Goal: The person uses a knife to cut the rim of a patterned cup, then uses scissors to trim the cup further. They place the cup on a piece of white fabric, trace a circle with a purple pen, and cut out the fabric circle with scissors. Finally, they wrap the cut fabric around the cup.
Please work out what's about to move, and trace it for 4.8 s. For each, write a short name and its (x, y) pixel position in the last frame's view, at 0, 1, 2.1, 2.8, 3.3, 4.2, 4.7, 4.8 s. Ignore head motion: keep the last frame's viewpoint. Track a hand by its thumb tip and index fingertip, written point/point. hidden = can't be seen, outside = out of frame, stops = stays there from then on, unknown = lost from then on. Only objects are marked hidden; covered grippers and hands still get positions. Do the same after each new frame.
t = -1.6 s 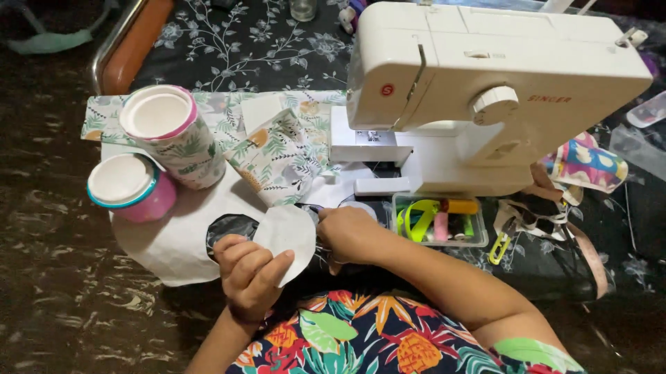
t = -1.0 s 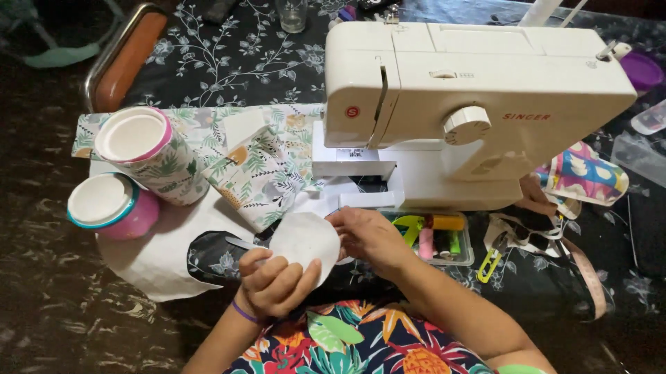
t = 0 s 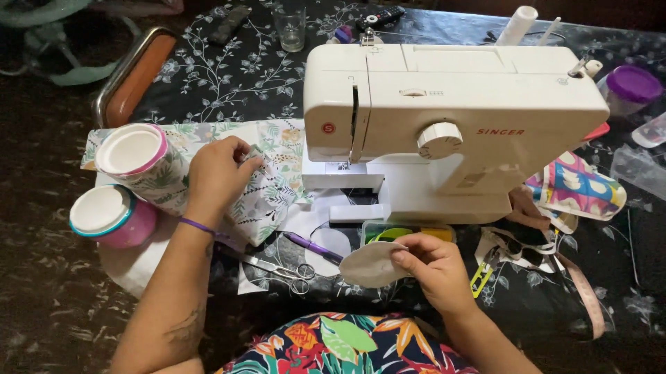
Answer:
white fabric circle: (375, 264) (347, 280) (328, 254) (359, 272) (353, 270) (319, 217) stops
leaf-patterned fabric cup sleeve: (260, 197) (297, 237) (278, 248) (262, 252) (262, 248) (207, 249) (281, 257) (296, 258)
left hand: (260, 159)/(248, 156) (260, 213)/(254, 218) (242, 245)/(255, 248) (219, 243)/(224, 261) (226, 247)/(240, 247) (219, 289)/(238, 281) (190, 230)/(190, 215) (157, 202)/(132, 172)
right hand: (395, 255)/(393, 247) (361, 259)/(358, 259) (347, 240)/(347, 236) (374, 249)/(373, 242) (366, 245)/(366, 238) (287, 266)/(278, 236) (296, 284)/(292, 277) (310, 283)/(305, 274)

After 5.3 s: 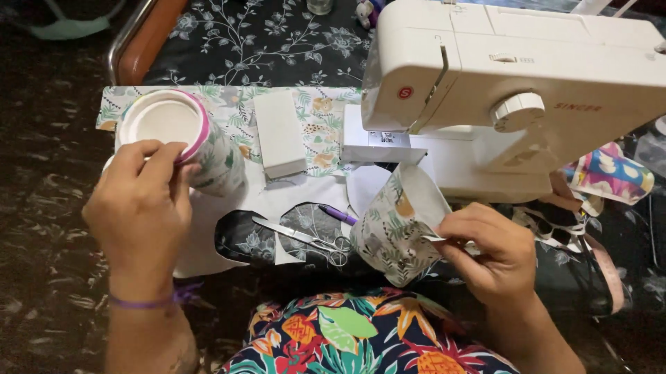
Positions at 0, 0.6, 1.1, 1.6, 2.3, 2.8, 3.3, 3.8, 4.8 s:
leaf-patterned fabric cup sleeve: (400, 224) (414, 203) (396, 213) (387, 226) (387, 259) (390, 250) (391, 251) (384, 254) (364, 269)
tall leaf-patterned tumbler with pink rim: (182, 140) (304, 182) stops
left hand: (186, 165)/(182, 149) (292, 208)/(299, 201) (285, 232)/(282, 215) (370, 284)/(363, 260) (367, 280)/(360, 292) (362, 268)/(343, 290) (360, 269)/(357, 268) (355, 279)/(346, 281) (377, 222)/(366, 227)
right hand: (438, 238)/(438, 234) (457, 229)/(464, 221) (437, 218)/(447, 213) (435, 224)/(440, 218) (430, 248)/(449, 248) (435, 256)/(456, 251) (432, 259)/(453, 255) (423, 269)/(440, 261) (389, 276)/(405, 269)

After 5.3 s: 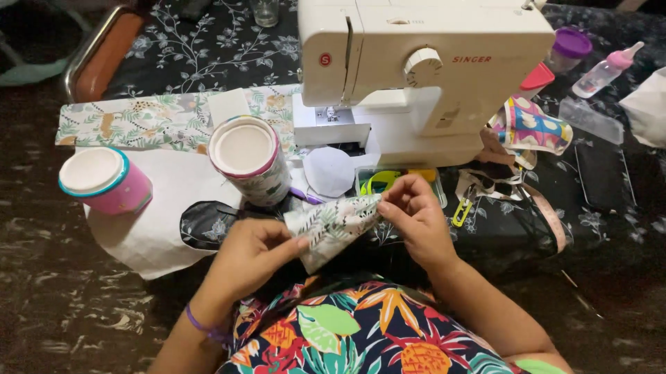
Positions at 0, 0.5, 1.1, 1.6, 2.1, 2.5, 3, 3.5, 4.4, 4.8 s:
leaf-patterned fabric cup sleeve: (333, 228) (340, 264) (328, 275) (327, 279) (325, 278) (325, 278) (327, 273) (334, 274) (296, 283) (271, 266)
left hand: (305, 240)/(298, 251) (288, 276)/(279, 243) (323, 261)/(327, 230) (325, 255)/(324, 240) (318, 251)/(321, 248) (322, 260)/(323, 249) (321, 265)/(319, 259) (320, 276)/(315, 271) (269, 282)/(272, 272) (244, 282)/(249, 260)
right hand: (380, 205)/(390, 193) (345, 238)/(335, 226) (326, 251)/(325, 243) (326, 242)/(331, 242) (329, 236)/(322, 232) (329, 244)/(325, 237) (335, 267)/(331, 237) (339, 263)/(344, 254) (349, 234)/(348, 224) (306, 233)/(288, 225)

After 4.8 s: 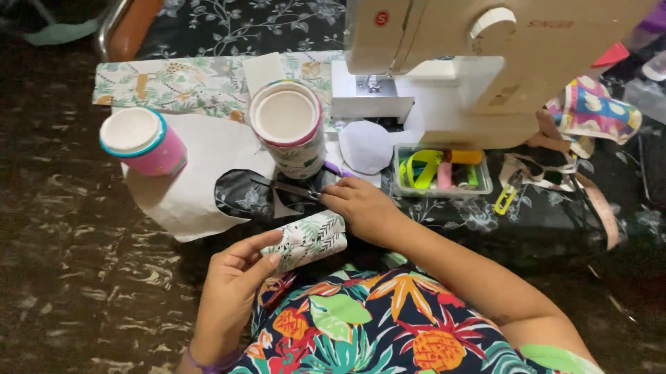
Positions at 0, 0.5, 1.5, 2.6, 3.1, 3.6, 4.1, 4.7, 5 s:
leaf-patterned fabric cup sleeve: (306, 241) (295, 236) (324, 226) (385, 200) (376, 195) (375, 193) (389, 196) (395, 198) (373, 185)
metal scissors: (298, 190) (305, 207) (377, 332) (440, 353) (419, 333) (398, 322) (396, 344) (390, 334) (391, 331)
left hand: (279, 255)/(284, 233) (265, 246)/(267, 228) (293, 254)/(292, 216) (360, 225)/(353, 181) (360, 234)/(352, 173) (356, 227)/(354, 171) (369, 247)/(374, 174) (375, 254)/(380, 175) (360, 233)/(352, 164)
right hand: (339, 210)/(321, 200) (376, 221)/(351, 204) (404, 325)/(418, 296) (413, 335)/(401, 305) (399, 336)/(399, 306) (386, 330)/(395, 306) (401, 341)/(396, 310) (384, 333)/(408, 308) (388, 330)/(405, 309)

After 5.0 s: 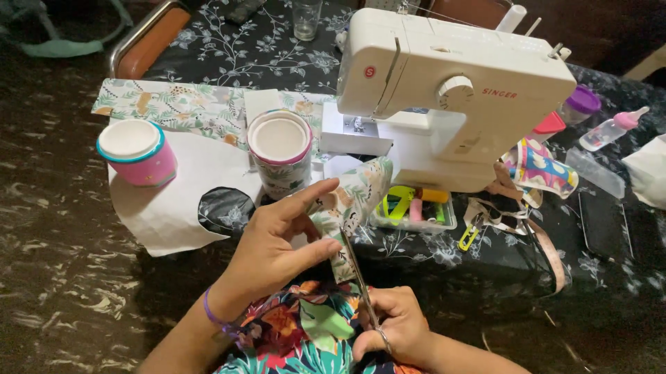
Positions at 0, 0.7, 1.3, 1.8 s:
leaf-patterned fabric cup sleeve: (353, 203) (374, 216) (370, 212) (375, 216)
left hand: (338, 245)/(336, 183) (353, 271)/(360, 199) (348, 265)/(351, 198) (352, 271)/(360, 205)
right hand: (356, 346)/(373, 329) (362, 352)/(372, 330) (369, 359)/(367, 328) (359, 349)/(347, 313)

